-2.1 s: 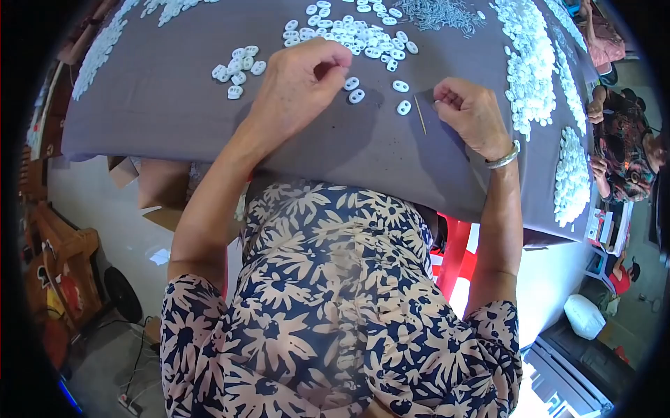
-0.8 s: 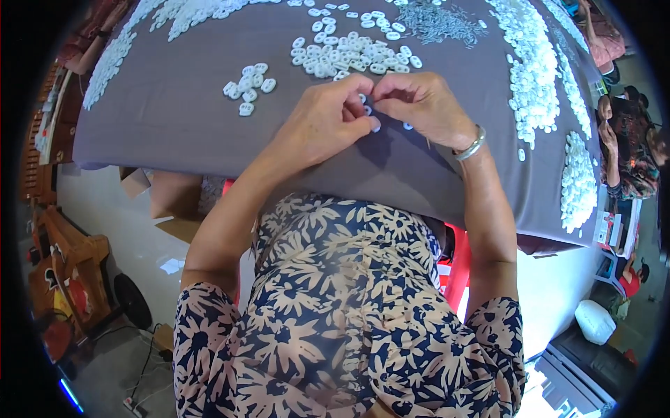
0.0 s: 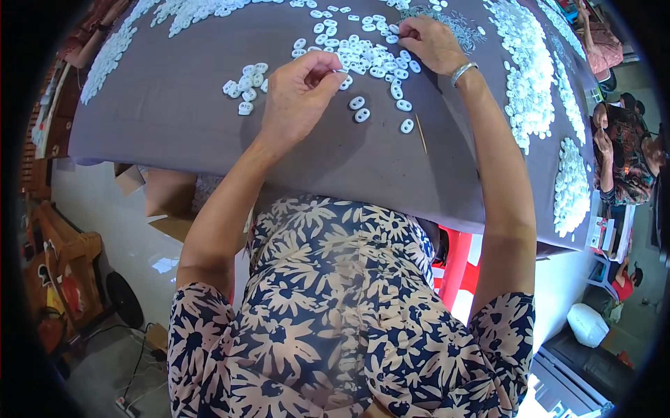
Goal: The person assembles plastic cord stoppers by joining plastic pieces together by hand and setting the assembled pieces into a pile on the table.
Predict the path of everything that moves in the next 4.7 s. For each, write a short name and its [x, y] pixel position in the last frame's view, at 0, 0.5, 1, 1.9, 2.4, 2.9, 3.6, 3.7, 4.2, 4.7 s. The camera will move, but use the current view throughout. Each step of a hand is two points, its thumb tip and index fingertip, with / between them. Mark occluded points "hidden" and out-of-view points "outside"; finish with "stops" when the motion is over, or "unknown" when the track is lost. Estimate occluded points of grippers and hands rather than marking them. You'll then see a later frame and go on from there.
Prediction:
white oval plastic stopper piece: [341, 72] [344, 80] [351, 83] [342, 84] [337, 85] [359, 79] [363, 78] [365, 79] [356, 90] [366, 94]
small metal spring: hidden [401, 67] [396, 82] hidden hidden [362, 76] [366, 75] [368, 75] [358, 87] hidden
left hand: [341, 77]/[340, 71] [344, 81]/[342, 74] [354, 89]/[353, 80] [343, 87]/[348, 86] [337, 89]/[338, 82] [352, 80]/[356, 72] [356, 81]/[362, 73] [358, 81]/[364, 74] [349, 91]/[355, 84] [361, 94]/[364, 89]
right hand: [402, 37]/[404, 31] [409, 68]/[408, 61] [404, 87]/[406, 80] [363, 91]/[358, 84] [350, 83]/[349, 82] [368, 81]/[360, 80] [372, 82]/[365, 80] [373, 84]/[366, 82] [365, 92]/[361, 91] [440, 64]/[438, 58]

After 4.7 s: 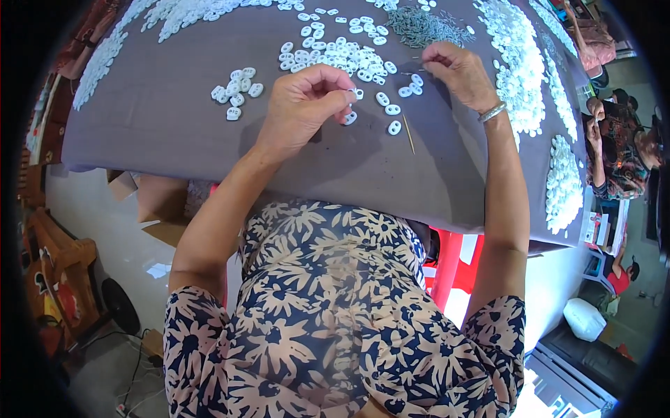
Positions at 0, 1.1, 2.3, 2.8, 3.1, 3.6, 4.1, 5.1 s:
white oval plastic stopper piece: [416, 89] [416, 89] [416, 89] [416, 89] [416, 89] [417, 85] [425, 94] [426, 100]
left hand: [350, 95]/[353, 90] [357, 96]/[354, 64] [351, 90]/[341, 65] [347, 88]/[341, 64] [347, 89]/[341, 64] [350, 89]/[345, 64] [349, 86]/[344, 62] [356, 93]/[351, 72]
right hand: [430, 64]/[428, 58] [367, 74]/[359, 75] [355, 78]/[353, 78] [363, 72]/[358, 66] [427, 63]/[422, 61] [423, 85]/[414, 74] [428, 93]/[425, 82] [430, 98]/[433, 92]

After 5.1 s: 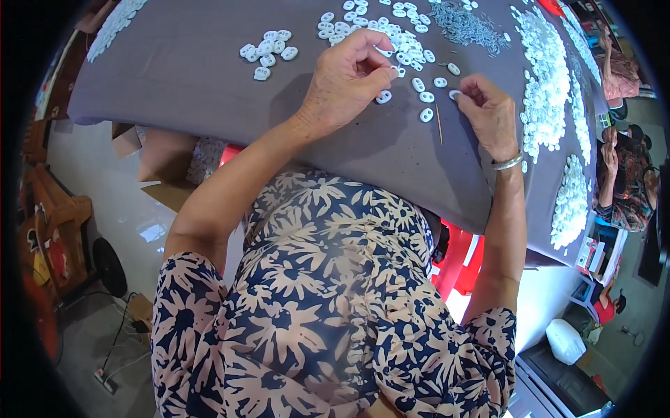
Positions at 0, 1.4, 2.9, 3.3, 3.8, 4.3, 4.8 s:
white oval plastic stopper piece: [399, 72] [398, 81] [397, 81] [399, 89] [400, 94] [384, 73] hidden
white oval plastic stopper piece: [455, 95] [399, 65] [400, 77] [401, 87] [401, 93] [388, 70] hidden
left hand: [392, 74]/[390, 52] [393, 81]/[393, 56] [397, 75]/[397, 61] [396, 81]/[403, 63] [396, 87]/[414, 69] [375, 62]/[388, 51] [285, 16]/[289, 11]
right hand: [460, 94]/[463, 88] [408, 63]/[400, 57] [396, 88]/[396, 70] [385, 96]/[397, 77] [384, 101]/[401, 92] [394, 83]/[408, 80] [467, 59]/[469, 52]

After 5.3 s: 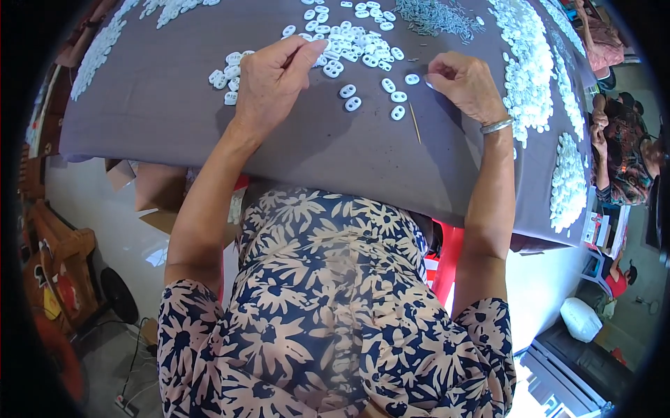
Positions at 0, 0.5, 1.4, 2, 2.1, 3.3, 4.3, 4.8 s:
white oval plastic stopper piece: hidden [312, 59] [328, 65] [338, 69] [339, 69] [361, 97] [362, 69] [367, 86]
small metal spring: [414, 61] [413, 59] [389, 58] [384, 69] [384, 68] [363, 86] [367, 61] [368, 64]
left hand: [322, 47]/[315, 62] [312, 40]/[312, 65] [326, 51]/[316, 62] [338, 62]/[329, 65] [340, 63]/[331, 66] [355, 97]/[380, 50] [354, 75]/[357, 50] [359, 88]/[367, 58]
right hand: [434, 73]/[435, 65] [420, 55]/[419, 50] [406, 59]/[398, 54] [396, 73]/[393, 65] [395, 72]/[394, 65] [375, 87]/[367, 83] [376, 69]/[371, 64] [379, 73]/[371, 66]

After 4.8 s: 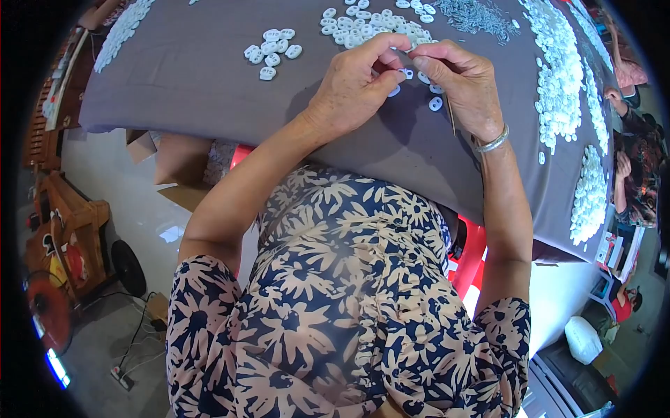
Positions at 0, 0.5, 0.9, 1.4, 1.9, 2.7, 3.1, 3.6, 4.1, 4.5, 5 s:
white oval plastic stopper piece: [406, 74] [409, 80] [410, 80] [409, 78] [405, 77] [405, 72] [404, 67] [406, 65] [386, 49] stops
small metal spring: [408, 53] [406, 71] [406, 73] hidden hidden hidden hidden hidden hidden hidden hidden
left hand: [398, 76]/[409, 47] [402, 81]/[403, 42] [402, 81]/[396, 37] [401, 79]/[389, 32] [398, 77]/[383, 42] [395, 70]/[386, 35] [395, 67]/[390, 31] [398, 66]/[398, 33] [383, 52]/[378, 23] [379, 46]/[372, 18] [381, 48]/[377, 21]
right hand: [420, 63]/[412, 55] [415, 66]/[408, 46] [413, 68]/[405, 48] [414, 69]/[406, 49] [411, 66]/[403, 43] [421, 69]/[412, 59] [416, 72]/[409, 67] [428, 61]/[421, 57] [486, 61]/[482, 56] [466, 75]/[463, 71] [465, 71]/[462, 63]

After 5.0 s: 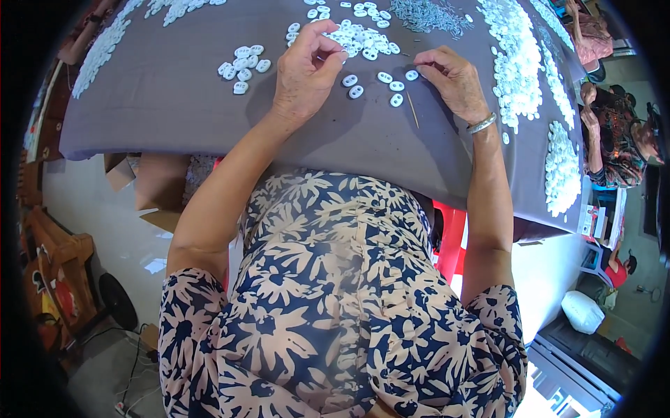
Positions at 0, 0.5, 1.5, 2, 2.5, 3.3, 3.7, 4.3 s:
white oval plastic stopper piece: [344, 57] [353, 63] [369, 75] stops
white oval plastic stopper piece: [411, 75] [405, 76] [380, 54] [372, 60] [373, 62] [368, 63] [368, 67] [374, 70]
right hand: [422, 68]/[419, 61] [411, 73]/[419, 69] [388, 51]/[377, 47] [381, 57]/[370, 53] [381, 59]/[371, 55] [378, 65]/[370, 57] [376, 69]/[368, 59] [370, 82]/[371, 62]

